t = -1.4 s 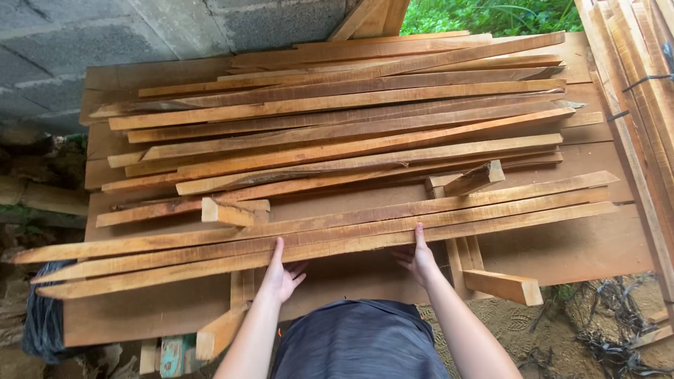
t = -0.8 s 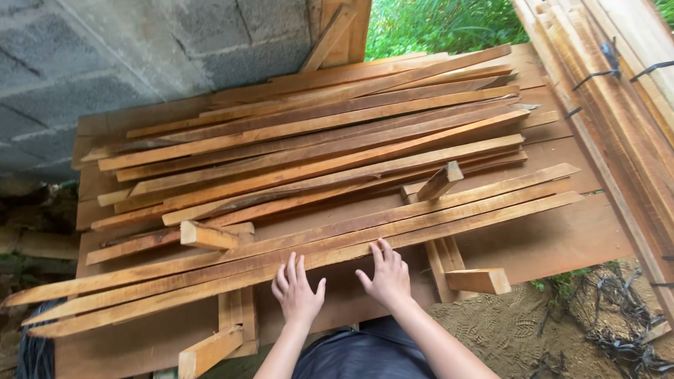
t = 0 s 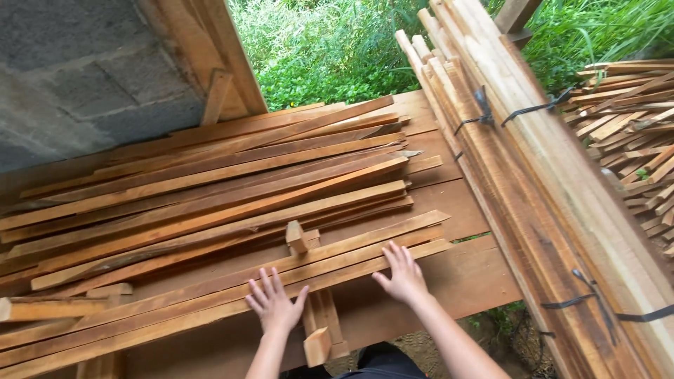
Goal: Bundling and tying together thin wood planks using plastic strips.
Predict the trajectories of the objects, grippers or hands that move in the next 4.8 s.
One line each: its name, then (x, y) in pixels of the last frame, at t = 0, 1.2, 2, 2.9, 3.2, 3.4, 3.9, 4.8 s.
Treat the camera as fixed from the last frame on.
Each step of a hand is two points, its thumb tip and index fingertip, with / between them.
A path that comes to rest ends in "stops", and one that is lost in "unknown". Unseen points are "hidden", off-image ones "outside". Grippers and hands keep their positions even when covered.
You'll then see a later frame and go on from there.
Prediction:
bunch of thin pointed wood planks: (190, 311) (208, 298) (247, 290) (232, 297) (228, 292) (220, 292) (208, 292) (214, 285)
left hand: (307, 287)/(271, 269) (337, 284)/(315, 258) (362, 285)/(355, 239) (366, 291)/(367, 242) (353, 298)/(359, 244) (351, 300)/(356, 247) (351, 295)/(356, 244) (382, 280)/(377, 236)
right hand: (374, 274)/(386, 247) (442, 245)/(460, 230) (417, 242)/(429, 231) (420, 228)/(428, 231) (392, 238)/(402, 239) (403, 245)/(402, 245) (400, 253)/(393, 253) (427, 245)/(423, 247)

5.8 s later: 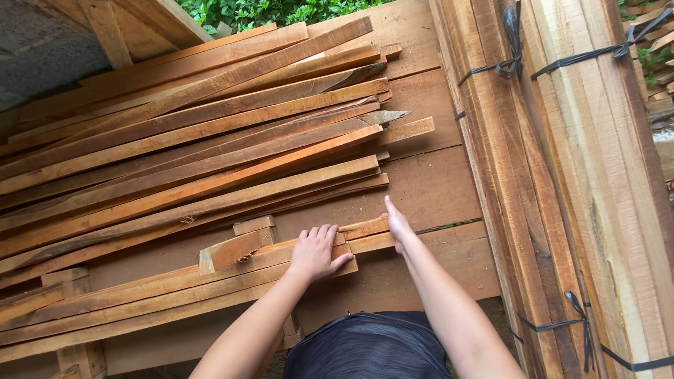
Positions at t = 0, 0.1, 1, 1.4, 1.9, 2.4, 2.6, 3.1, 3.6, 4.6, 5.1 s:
bunch of thin pointed wood planks: (126, 304) (126, 304) (129, 302) (129, 304) (140, 303) (138, 306) (135, 305) (136, 301) (135, 301) (141, 298) (140, 299)
left hand: (349, 255)/(335, 226) (350, 255)/(336, 226) (343, 271)/(346, 217) (352, 271)/(347, 217) (345, 272)/(347, 218) (341, 271)/(347, 219) (339, 270)/(346, 218) (340, 268)/(342, 216) (341, 235)/(333, 216) (336, 235)/(338, 221) (344, 240)/(336, 222)
right hand: (388, 198)/(378, 220) (388, 194)/(375, 219) (341, 249)/(341, 245) (373, 240)/(373, 240) (411, 199)/(394, 206) (410, 195)/(384, 201) (410, 196)/(383, 200) (407, 207)/(393, 204) (385, 214)/(388, 212) (346, 240)/(351, 231) (345, 237)/(347, 227)

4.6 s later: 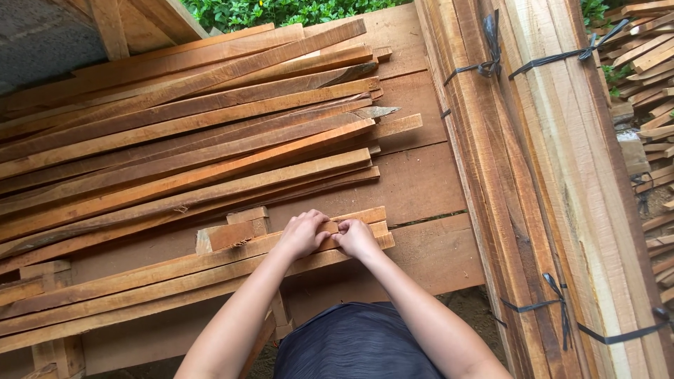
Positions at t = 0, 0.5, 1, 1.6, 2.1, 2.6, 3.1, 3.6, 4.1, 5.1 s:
bunch of thin pointed wood planks: (122, 296) (121, 297) (118, 296) (125, 306) (125, 305) (126, 305) (127, 305) (136, 301) (142, 301) (133, 306)
left hand: (325, 235)/(327, 221) (333, 240)/(325, 221) (341, 265)/(331, 211) (347, 270)/(334, 215) (335, 275)/(332, 220) (339, 257)/(330, 223) (346, 253)/(334, 222) (376, 250)/(364, 213) (379, 246)/(369, 214) (339, 267)/(338, 260)
right hand: (334, 240)/(339, 232) (334, 237)/(335, 228) (346, 232)/(349, 221) (397, 192)/(389, 198) (383, 203)/(366, 218) (389, 199)/(373, 203) (381, 210)/(367, 212) (379, 210)/(366, 209) (378, 209)/(370, 211) (385, 203)/(374, 206)

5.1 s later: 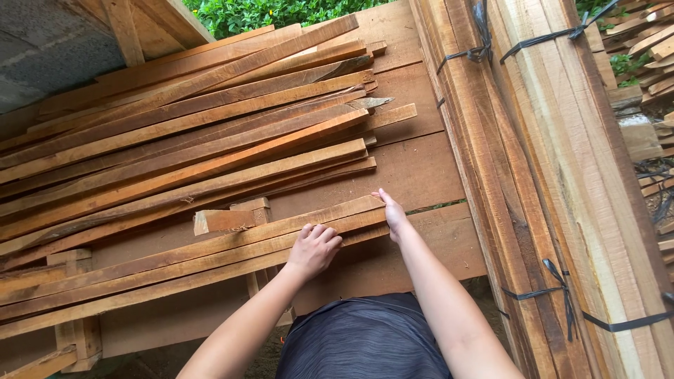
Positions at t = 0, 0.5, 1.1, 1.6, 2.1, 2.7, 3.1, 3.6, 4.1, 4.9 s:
bunch of thin pointed wood planks: (142, 282) (149, 271) (145, 277) (141, 275) (134, 275) (138, 270) (133, 264) (134, 260) (138, 260) (118, 264)
left hand: (337, 249)/(336, 242) (384, 233)/(381, 232) (345, 249)/(334, 202) (346, 247)/(333, 200) (290, 243)/(285, 226) (200, 279)/(181, 235) (177, 281)/(154, 238) (140, 288)/(125, 247) (133, 286)/(125, 243) (110, 285)/(93, 269)
right hand: (382, 189)/(372, 193) (382, 190)/(372, 193) (377, 192)/(364, 195) (375, 192)/(363, 194) (297, 224)/(297, 209) (244, 265)/(229, 230) (211, 259)/(217, 225) (169, 284)/(148, 234) (176, 279)/(157, 232) (152, 281)/(140, 234)

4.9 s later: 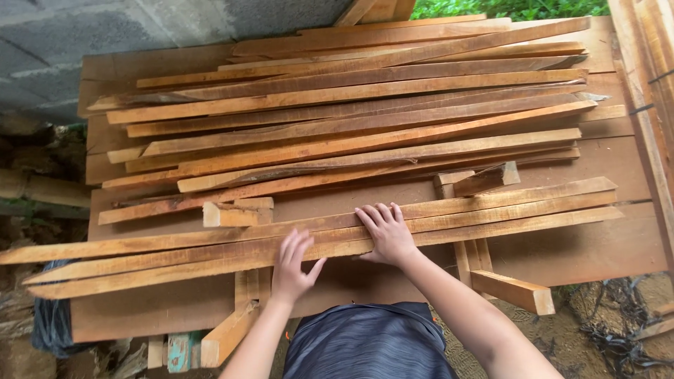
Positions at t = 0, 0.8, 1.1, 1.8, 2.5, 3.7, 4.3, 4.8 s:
bunch of thin pointed wood planks: (324, 237) (333, 242) (332, 237) (333, 241) (333, 270) (343, 273) (353, 273) (355, 278)
left hand: (326, 258)/(315, 239) (284, 246)/(303, 243) (283, 243)/(305, 236) (281, 238)/(295, 240) (291, 266)/(299, 268) (444, 273)/(422, 247) (453, 267)/(423, 249) (446, 261)/(434, 245)
right hand: (361, 260)/(358, 208) (324, 240)/(354, 232) (327, 241)/(353, 227) (324, 234)/(340, 219) (328, 276)/(349, 256) (470, 263)/(443, 262) (477, 254)/(453, 262) (498, 253)/(459, 264)

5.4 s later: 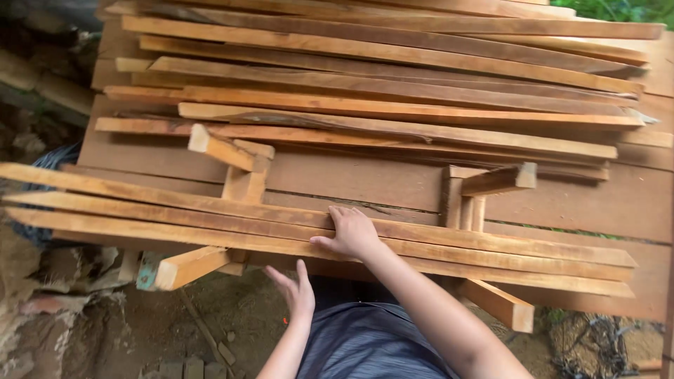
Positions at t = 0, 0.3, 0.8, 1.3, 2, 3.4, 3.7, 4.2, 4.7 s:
bunch of thin pointed wood planks: (321, 234) (305, 236) (299, 233) (297, 227) (240, 231) (234, 235) (228, 231) (229, 219) (229, 219)
left hand: (301, 264)/(269, 269) (280, 225)/(281, 237) (282, 220)/(288, 236) (278, 218)/(288, 237) (166, 263)/(184, 257) (162, 229)/(180, 228) (159, 236)/(179, 238) (90, 236)/(84, 234) (89, 228)/(93, 225)
right hand: (313, 240)/(334, 214) (308, 247)/(330, 226) (305, 246)/(325, 222) (305, 241)/(319, 215) (206, 212)/(212, 190) (191, 217)/(202, 208) (181, 216)/(195, 199) (55, 258)/(63, 246) (45, 234)/(67, 221)

